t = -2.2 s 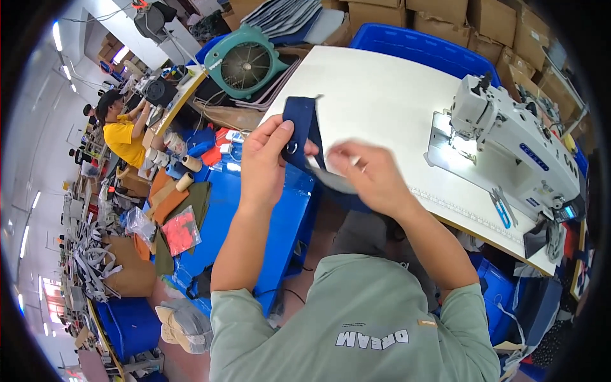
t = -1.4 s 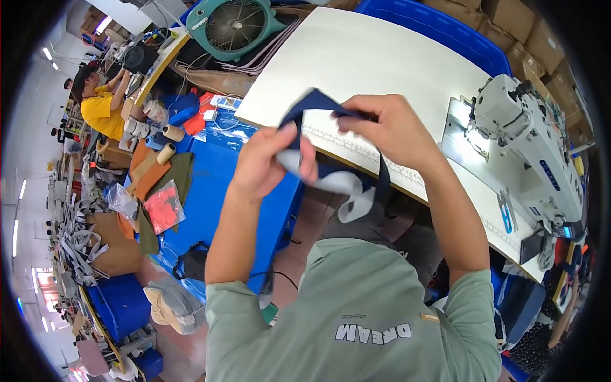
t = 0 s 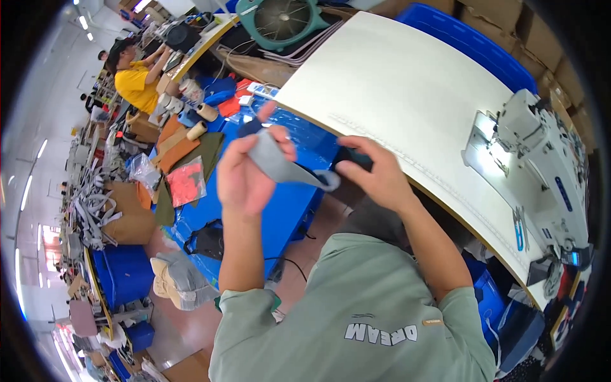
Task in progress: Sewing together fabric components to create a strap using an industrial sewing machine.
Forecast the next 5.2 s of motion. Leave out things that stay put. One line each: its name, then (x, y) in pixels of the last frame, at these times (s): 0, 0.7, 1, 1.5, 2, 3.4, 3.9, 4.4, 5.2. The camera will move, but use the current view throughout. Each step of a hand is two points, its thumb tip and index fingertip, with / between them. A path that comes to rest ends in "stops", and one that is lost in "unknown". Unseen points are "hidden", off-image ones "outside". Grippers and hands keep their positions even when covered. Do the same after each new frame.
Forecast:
navy and grey fabric strap: (284, 167) (350, 176) (322, 152) (341, 154) (321, 177) (336, 158) (345, 163) (331, 168) (457, 179)
left hand: (247, 143)/(268, 105) (319, 148)/(344, 165) (305, 133)/(316, 128) (236, 133)/(244, 123) (221, 120)/(232, 111) (316, 130)/(337, 133) (339, 156)/(352, 163) (306, 133)/(322, 131) (475, 136)/(465, 133)
right hand: (344, 167)/(344, 146) (337, 160)/(332, 161) (330, 179)/(331, 166) (426, 165)/(436, 143) (393, 225)/(387, 192) (338, 165)/(332, 169) (343, 171)/(338, 171) (339, 186)/(339, 191) (432, 235)/(420, 235)

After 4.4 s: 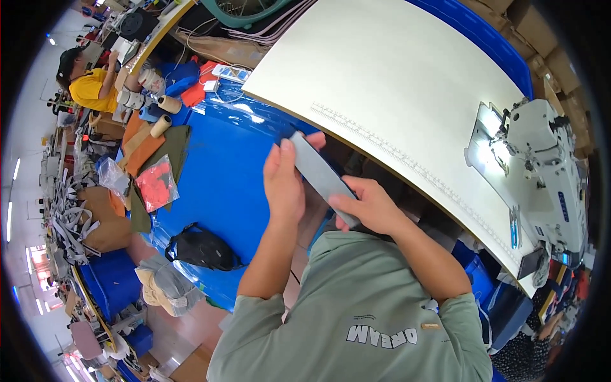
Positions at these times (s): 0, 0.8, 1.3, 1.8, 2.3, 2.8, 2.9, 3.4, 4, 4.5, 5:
navy and grey fabric strap: (322, 179) (457, 179) (461, 180) (464, 182) (464, 183) (463, 183) (463, 184) (464, 185) (462, 185) (460, 192) (452, 203)
left hand: (289, 138)/(307, 132) (477, 131)/(466, 126) (477, 142)/(469, 134) (478, 139)/(471, 134) (483, 142)/(478, 136) (482, 140)/(477, 133) (481, 141)/(476, 133) (482, 135)/(477, 126) (482, 128)/(481, 120) (455, 175)/(444, 178) (433, 231)/(420, 234)
right hand: (332, 200)/(332, 203) (430, 240)/(417, 239) (437, 230)/(423, 231) (444, 231)/(428, 230) (442, 229)/(426, 227) (442, 228)/(426, 224) (443, 228)/(427, 223) (451, 222)/(432, 222) (453, 220)/(434, 219) (437, 235)/(427, 233) (421, 253)/(410, 252)

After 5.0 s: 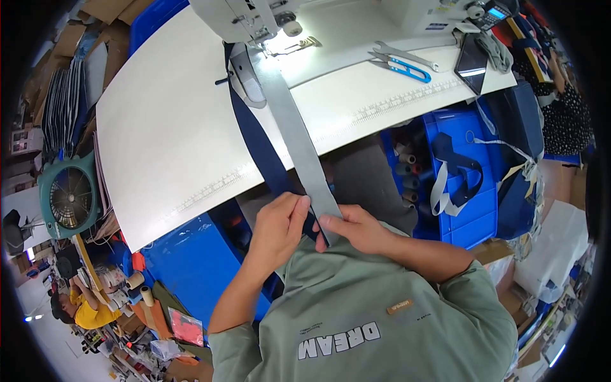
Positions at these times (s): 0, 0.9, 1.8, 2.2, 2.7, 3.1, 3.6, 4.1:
navy and grey fabric strap: (300, 148) (316, 169) (316, 170) (309, 163) (303, 153) (306, 156) (299, 129) (285, 103)
left hand: (305, 198)/(303, 209) (330, 236)/(330, 242) (339, 241)/(338, 246) (328, 238)/(327, 244) (244, 135)/(239, 133) (302, 141)/(297, 118) (290, 112)/(285, 91) (270, 78)/(265, 61)
right hand: (322, 223)/(316, 229) (354, 240)/(352, 251) (354, 240)/(352, 238) (355, 241)/(348, 235) (351, 244)/(341, 235) (351, 243)/(338, 235) (335, 188)/(318, 175) (314, 126)/(297, 113)

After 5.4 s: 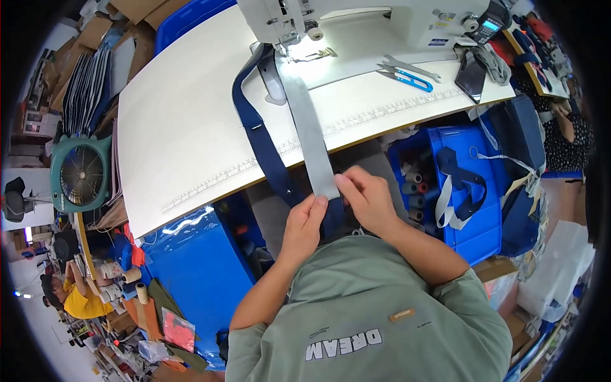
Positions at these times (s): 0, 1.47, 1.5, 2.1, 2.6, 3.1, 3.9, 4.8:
navy and grey fabric strap: (308, 129) (303, 103) (303, 102) (297, 88) (292, 82) (242, 79) (260, 76) (178, 206)
left hand: (323, 198)/(332, 200) (299, 91)/(296, 75) (299, 95)/(296, 79) (305, 125)/(307, 109) (302, 121)/(302, 110) (290, 80)/(290, 73) (259, 81)/(258, 77) (84, 205)/(111, 115)
right hand: (332, 187)/(339, 192) (331, 140)/(317, 127) (331, 138)/(316, 125) (316, 110)/(325, 111) (326, 132)/(314, 111) (314, 90)/(301, 73) (292, 120)/(290, 112) (249, 136)/(234, 113)

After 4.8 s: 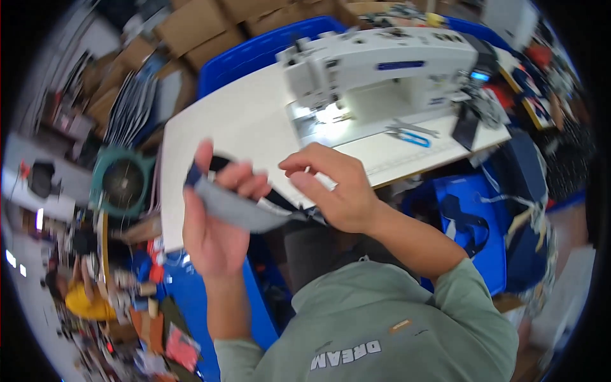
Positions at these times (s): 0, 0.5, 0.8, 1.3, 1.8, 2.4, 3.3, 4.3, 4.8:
navy and grey fabric strap: (246, 212) (182, 226) (239, 192) (322, 176) (324, 177) (330, 178) (329, 177) stops
left hand: (176, 197)/(208, 146) (117, 189)/(133, 154) (189, 138)/(205, 130) (304, 128)/(293, 137) (308, 130)/(301, 134) (312, 127)/(308, 131) (316, 132)/(313, 142) (313, 121)/(312, 128) (312, 122)/(311, 132)
right hand: (295, 177)/(286, 162) (242, 271)/(229, 261) (271, 241)/(266, 251) (339, 220)/(328, 233) (340, 224)/(331, 239) (342, 221)/(334, 236) (342, 219)/(334, 235) (342, 215)/(334, 231) (341, 210)/(334, 226)

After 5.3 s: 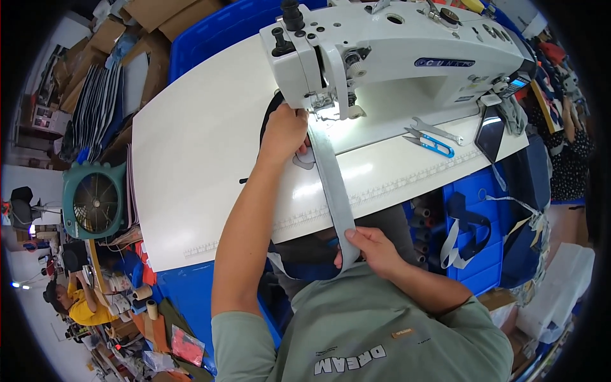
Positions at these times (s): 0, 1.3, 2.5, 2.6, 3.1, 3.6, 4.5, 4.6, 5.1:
navy and grey fabric strap: (331, 181) (330, 180) (326, 160) (325, 155) (313, 143) (222, 74) hidden hidden hidden
navy and grey fabric strap: (463, 225) (463, 225) (463, 225) (463, 225) (463, 225) (463, 225) (454, 232) (455, 232) (514, 230)
left hand: (307, 115)/(306, 128) (323, 150)/(314, 166) (316, 137)/(311, 152) (314, 133)/(313, 147) (296, 122)/(295, 134) (190, 38)/(192, 33) (220, 142)/(213, 130) (223, 141)/(215, 129) (185, 148)/(187, 136)
right hand: (347, 232)/(338, 248) (342, 256)/(333, 265) (340, 221)/(329, 233) (341, 216)/(329, 229) (345, 202)/(346, 208) (366, 180)/(371, 183) (483, 246)/(486, 249) (481, 247)/(483, 251) (540, 235)/(546, 230)

